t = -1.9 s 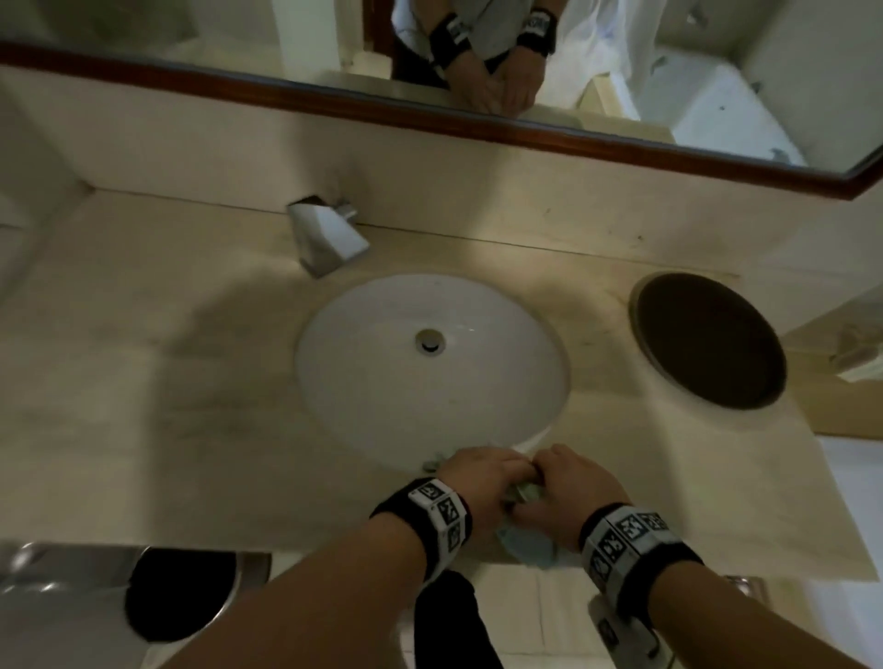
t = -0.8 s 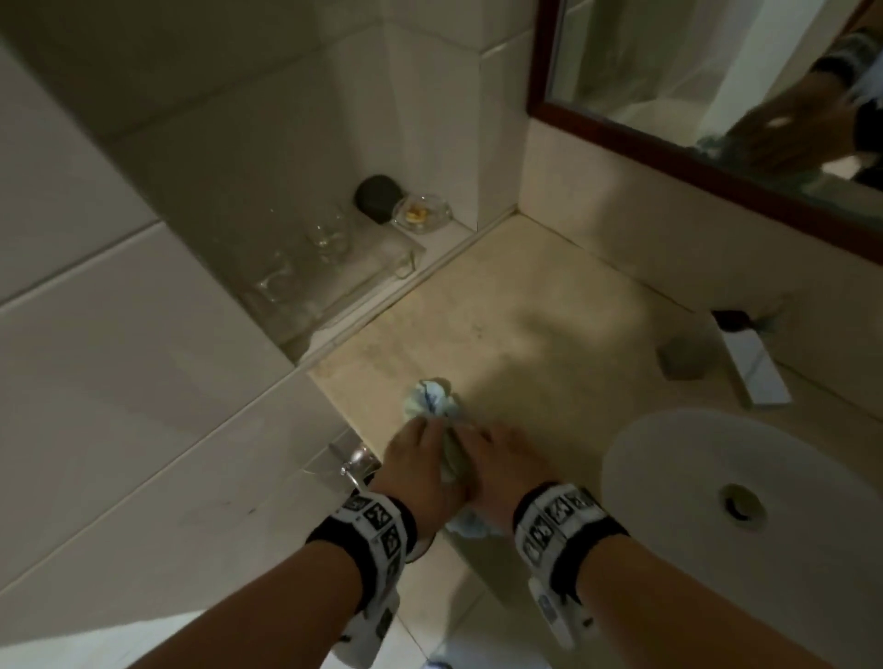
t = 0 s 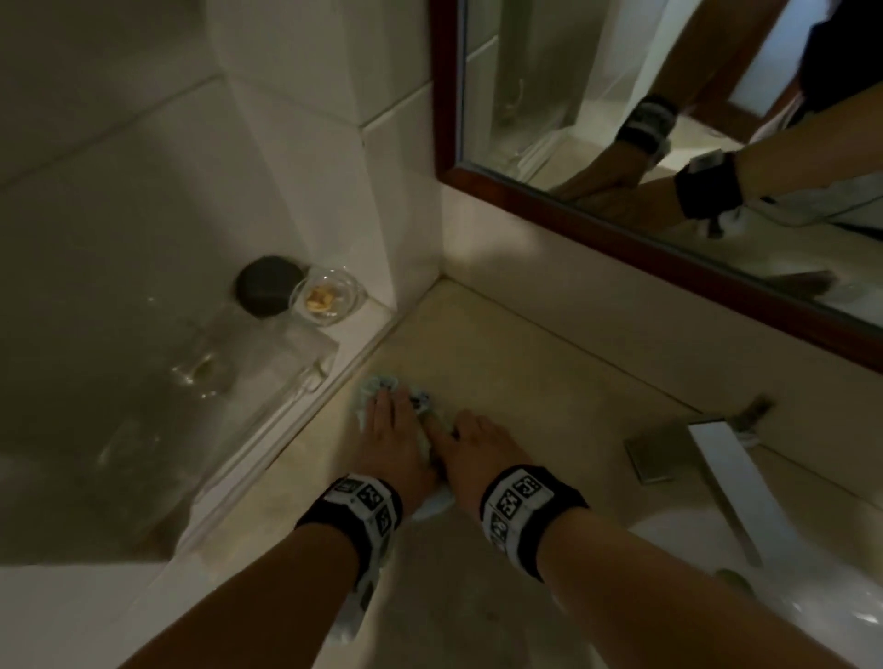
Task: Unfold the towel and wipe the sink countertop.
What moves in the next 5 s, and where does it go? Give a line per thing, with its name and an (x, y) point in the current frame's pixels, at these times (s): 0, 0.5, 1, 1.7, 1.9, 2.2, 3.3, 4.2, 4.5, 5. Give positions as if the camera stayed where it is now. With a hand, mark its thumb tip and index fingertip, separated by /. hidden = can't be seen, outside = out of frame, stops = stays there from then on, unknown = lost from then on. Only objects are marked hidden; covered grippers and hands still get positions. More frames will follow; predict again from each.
light green towel with blue trim: (408, 439) (492, 348) (565, 358) (638, 398) (644, 398) (668, 399) (685, 401) (686, 411) (703, 418) (740, 473)
left hand: (449, 455)/(392, 385) (529, 362)/(492, 322) (610, 378)/(582, 345) (637, 404)/(665, 376) (648, 400)/(678, 382) (652, 412)/(682, 388) (676, 405)/(655, 379) (690, 395)/(708, 403) (689, 387)/(706, 397) (635, 416)/(638, 437)
right hand: (439, 466)/(426, 412) (522, 359)/(529, 331) (654, 326)/(638, 316) (820, 503)/(793, 482) (753, 461)/(748, 408) (723, 449)/(715, 427) (770, 460)/(748, 448) (720, 456)/(730, 415) (733, 466)/(741, 439) (734, 530)/(764, 531)

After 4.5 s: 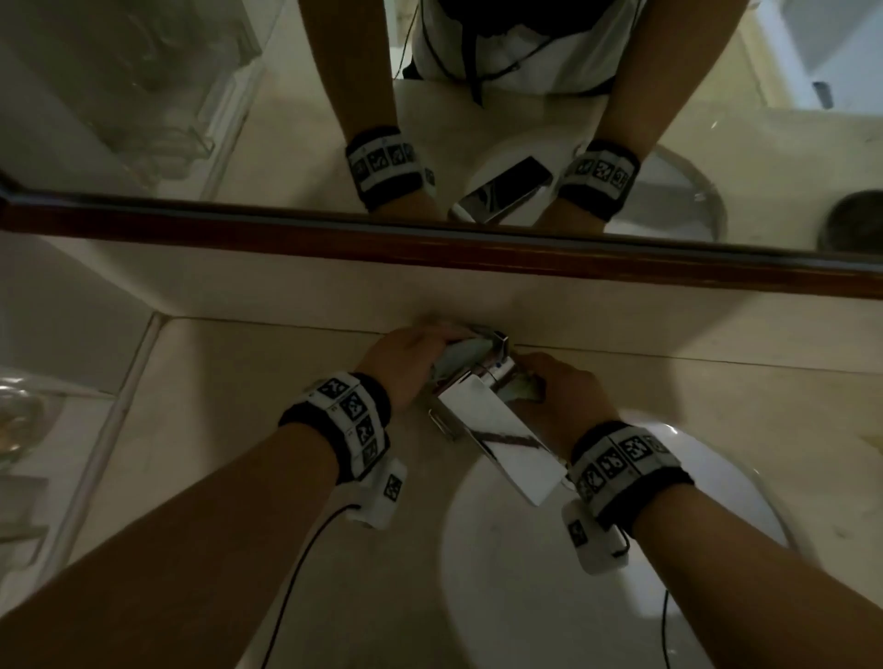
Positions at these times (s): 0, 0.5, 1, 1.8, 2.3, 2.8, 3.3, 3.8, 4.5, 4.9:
light green towel with blue trim: (472, 359) (515, 398) (494, 486) outside outside outside (450, 580) (687, 426) (730, 666) outside
left hand: (446, 338)/(469, 335) (398, 402)/(420, 410) (418, 451)/(422, 473) outside outside outside (405, 560)/(408, 553) (484, 523)/(486, 530) (533, 616)/(531, 625) outside
right hand: (508, 394)/(512, 360) (524, 457)/(549, 440) (492, 516)/(508, 451) outside/(451, 629) outside outside (454, 599)/(453, 548) (697, 441)/(729, 426) outside/(712, 608) outside

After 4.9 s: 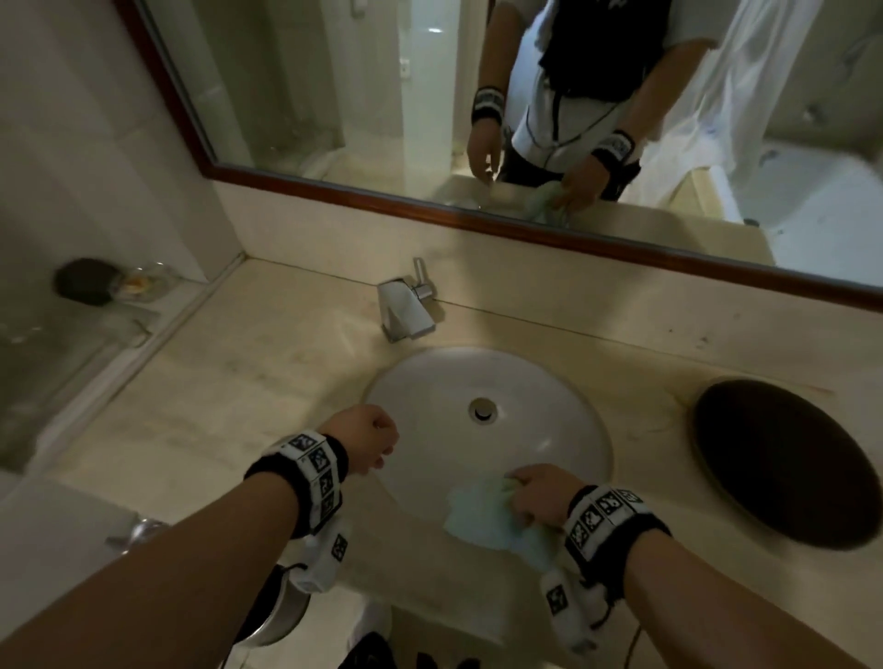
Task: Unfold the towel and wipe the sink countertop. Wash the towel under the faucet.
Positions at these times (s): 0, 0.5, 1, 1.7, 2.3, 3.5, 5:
light green towel with blue trim: (494, 516) (414, 407) (378, 398) (380, 397) (389, 407) (456, 371) (460, 406)
left hand: (395, 428)/(396, 437) (428, 370)/(426, 380) (388, 373)/(385, 364) (388, 367)/(381, 359) (389, 369)/(382, 373) (422, 347)/(424, 350) (394, 398)/(404, 399)
right hand: (520, 511)/(509, 494) (418, 415)/(412, 394) (423, 279)/(424, 275) (438, 291)/(417, 260) (430, 295)/(431, 297) (479, 339)/(479, 345) (458, 433)/(469, 430)

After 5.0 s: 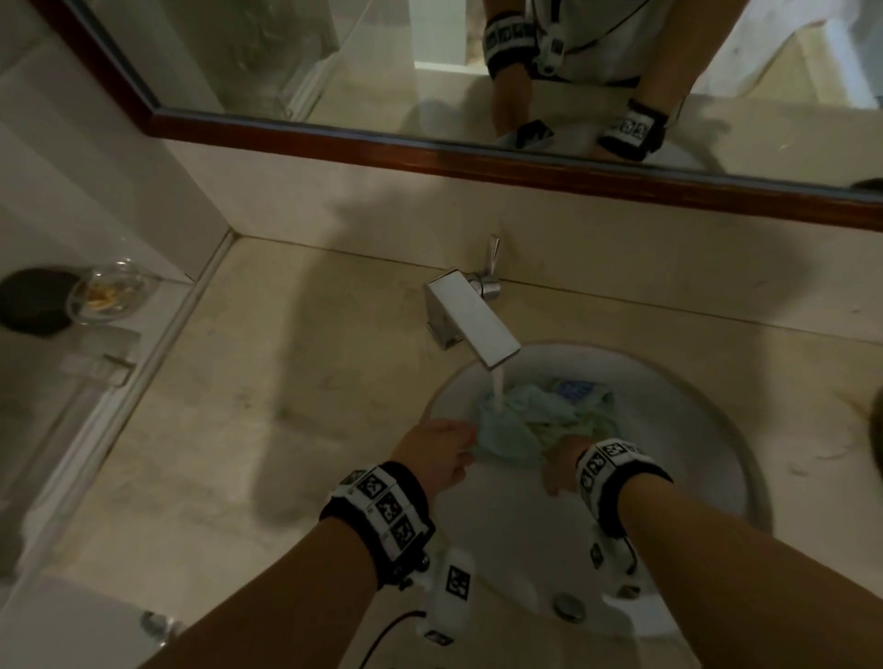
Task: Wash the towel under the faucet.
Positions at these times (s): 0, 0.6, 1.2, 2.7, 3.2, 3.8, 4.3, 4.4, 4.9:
light green towel with blue trim: (538, 418) (542, 416) (526, 421) (554, 459) (524, 448) (533, 426) (515, 428) (523, 429) (548, 409)
left hand: (462, 437)/(475, 437) (475, 437)/(479, 441) (483, 441)/(486, 450) (520, 397)/(547, 403) (484, 409)/(491, 428) (499, 385)/(485, 406) (473, 415)/(468, 411) (472, 420)/(468, 420) (534, 398)/(542, 434)
right hand: (542, 459)/(551, 447) (538, 468)/(527, 431) (562, 431)/(544, 436) (588, 436)/(572, 403) (575, 384)/(551, 375) (604, 341)/(594, 341) (495, 465)/(488, 472) (477, 491)/(466, 479) (557, 456)/(545, 459)

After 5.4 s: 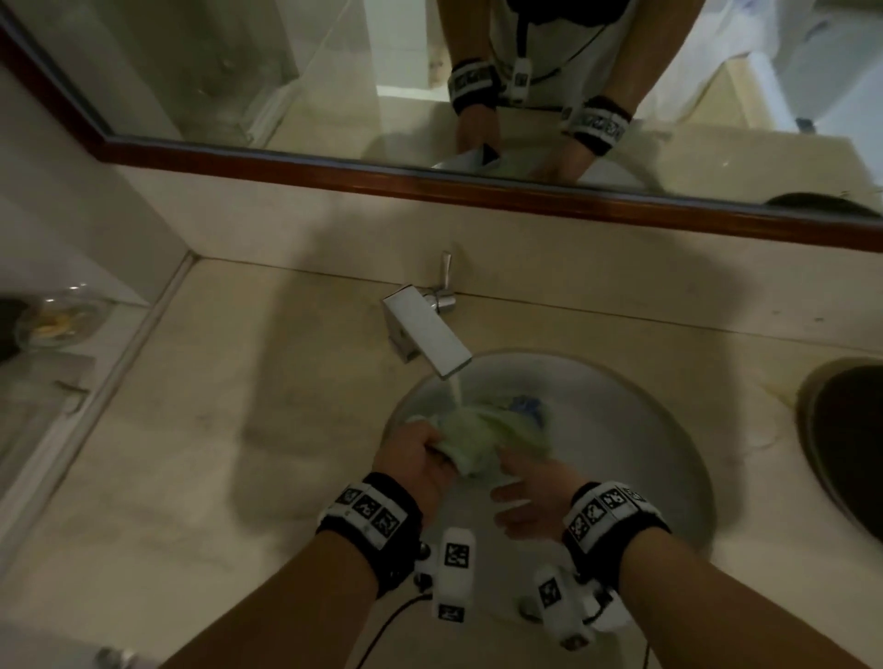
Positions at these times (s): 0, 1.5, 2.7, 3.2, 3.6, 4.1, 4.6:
light green towel with blue trim: (483, 432) (457, 456) (488, 440) (521, 444) (513, 476) (576, 435) (690, 460)
left hand: (439, 436)/(448, 425) (420, 462)/(425, 458) (493, 426)/(472, 405) (492, 409)/(496, 420) (498, 429)/(491, 404) (521, 341)/(508, 281) (761, 299)/(642, 254)
right hand: (490, 449)/(495, 470) (478, 388)/(479, 393) (544, 398)/(539, 390) (607, 413)/(603, 399) (550, 489)/(537, 449) (642, 367)/(633, 333) (764, 167)/(815, 212)

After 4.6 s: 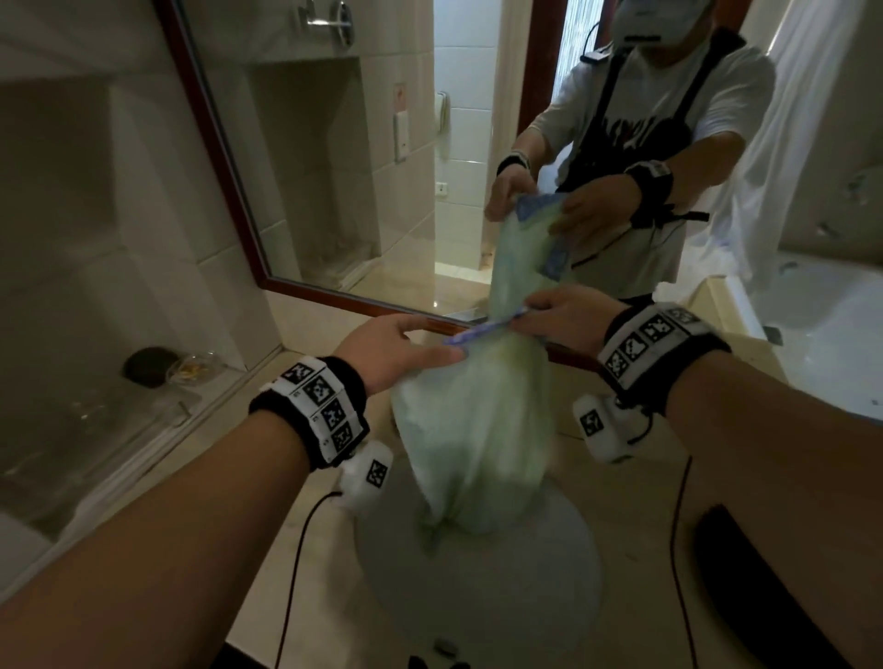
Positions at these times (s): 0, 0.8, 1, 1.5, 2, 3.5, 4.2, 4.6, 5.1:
light green towel with blue trim: (475, 425) (493, 331) (485, 406) (458, 520) (427, 513) (440, 535) (422, 505) (412, 493) (409, 496)
left hand: (467, 346)/(448, 334) (445, 175)/(444, 188) (437, 278)/(431, 297) (412, 500)/(398, 501) (407, 454)/(406, 466) (412, 505)/(412, 512) (378, 465)/(390, 451) (385, 447)/(394, 437) (393, 440)/(402, 439)
right hand: (508, 318)/(530, 336) (520, 110)/(539, 126) (493, 263)/(547, 274) (500, 479)/(497, 467) (444, 455)/(443, 461) (466, 515)/(479, 521) (456, 490)/(461, 488) (431, 459)/(427, 455) (402, 460)/(408, 472)

